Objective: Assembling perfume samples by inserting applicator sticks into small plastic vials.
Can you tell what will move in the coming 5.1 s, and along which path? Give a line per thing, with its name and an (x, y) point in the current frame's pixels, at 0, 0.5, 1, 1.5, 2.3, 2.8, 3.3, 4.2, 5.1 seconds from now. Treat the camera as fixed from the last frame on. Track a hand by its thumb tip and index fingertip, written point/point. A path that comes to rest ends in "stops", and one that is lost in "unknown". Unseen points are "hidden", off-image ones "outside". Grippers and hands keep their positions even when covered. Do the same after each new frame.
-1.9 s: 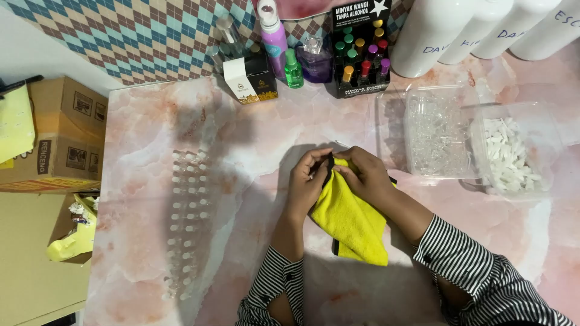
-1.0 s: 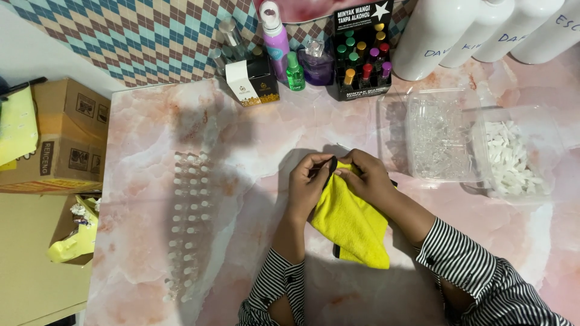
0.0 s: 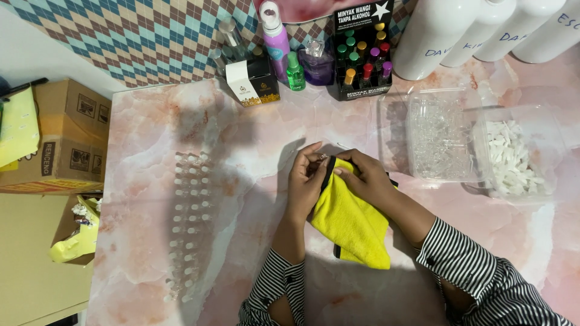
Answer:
left hand: (326, 161)/(320, 145) (328, 166)/(329, 158) (332, 165)/(332, 161) (326, 168)/(331, 158) (323, 160)/(330, 151) (325, 158)/(327, 150) (330, 164)/(333, 156) (325, 159)/(327, 154) (327, 162)/(332, 157)

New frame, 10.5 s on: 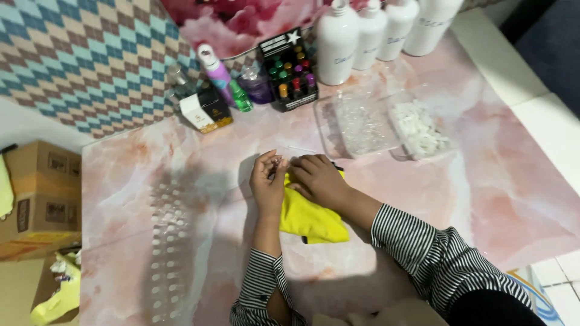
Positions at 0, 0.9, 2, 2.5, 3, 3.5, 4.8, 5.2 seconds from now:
small clear plastic vial: (276, 163) hidden (317, 173) (297, 186) (294, 188) (296, 188) (297, 186) (222, 225)
white applicator stick: hidden hidden (355, 157) (306, 176) (305, 179) (306, 181) (298, 181) (221, 220)
left hand: (283, 161)/(275, 152) (418, 162)/(420, 149) (332, 172)/(319, 163) (309, 188)/(297, 177) (307, 189)/(295, 176) (306, 189)/(296, 176) (297, 193)/(292, 171) (232, 230)/(215, 220)
right hand: (289, 185)/(290, 171) (409, 146)/(407, 137) (361, 146)/(366, 149) (309, 161)/(315, 167) (308, 166)/(315, 172) (308, 169)/(316, 173) (298, 179)/(302, 174) (223, 225)/(218, 216)

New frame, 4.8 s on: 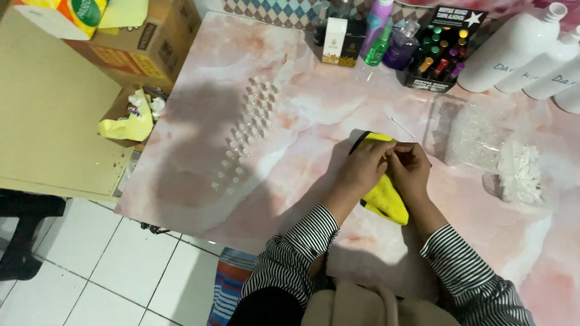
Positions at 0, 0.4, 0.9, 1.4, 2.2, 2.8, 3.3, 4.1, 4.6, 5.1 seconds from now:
small clear plastic vial: (388, 156) (308, 148) (254, 145) (253, 144) hidden hidden hidden hidden (260, 145) (260, 145)
white applicator stick: (391, 152) (310, 143) (252, 141) (251, 141) hidden hidden hidden hidden (260, 142) (260, 142)
small clear plastic vial: hidden hidden hidden hidden hidden hidden hidden hidden (394, 130) (375, 117)
left hand: (385, 162)/(395, 140) (313, 157)/(300, 141) (271, 167)/(256, 150) (270, 164)/(256, 149) (354, 188)/(352, 159) (459, 180)/(467, 159) (472, 163)/(478, 142) (468, 161)/(484, 144) (394, 132)/(393, 127) (379, 117)/(376, 113)
right hand: (391, 151)/(398, 149) (309, 149)/(311, 138) (260, 151)/(261, 144) (261, 151)/(261, 145) (353, 169)/(356, 163) (469, 146)/(473, 131) (473, 148)/(471, 134) (486, 143)/(486, 143) (398, 144)/(399, 133) (393, 133)/(395, 119)

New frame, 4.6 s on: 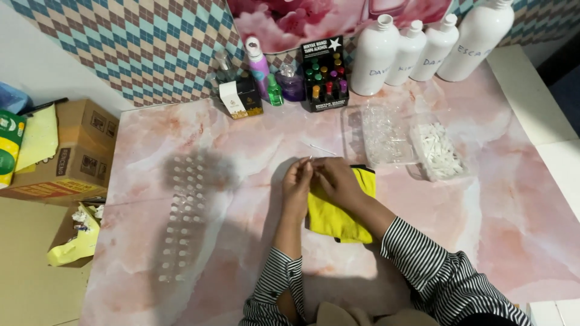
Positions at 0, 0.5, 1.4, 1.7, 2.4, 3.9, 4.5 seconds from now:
small clear plastic vial: (307, 162) (291, 155) (299, 160) (298, 160) (298, 159) (298, 156) (296, 160)
left hand: (308, 164)/(309, 158) (294, 154)/(291, 150) (307, 160)/(301, 153) (306, 160)/(300, 152) (307, 159)/(301, 152) (299, 153)/(302, 150) (308, 157)/(303, 150)
right hand: (315, 174)/(310, 165) (317, 160)/(313, 147) (320, 147)/(325, 140) (323, 142)/(332, 133) (322, 146)/(331, 139) (324, 142)/(332, 141) (318, 145)/(327, 145)

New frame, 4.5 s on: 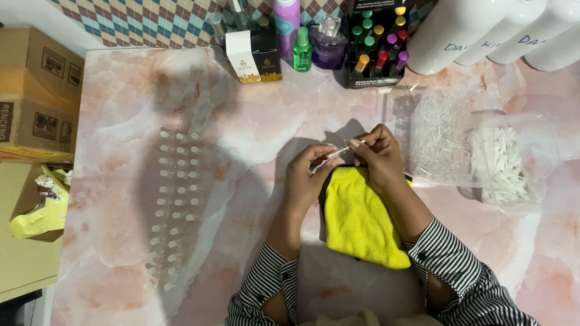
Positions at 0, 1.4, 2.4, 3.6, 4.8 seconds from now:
white cotton swab: (344, 149) (346, 150) (350, 150) (356, 148) (348, 152)
left hand: (340, 160)/(334, 149) (339, 158)/(336, 153) (331, 152)/(336, 154) (339, 158)/(337, 150) (341, 162)/(334, 150)

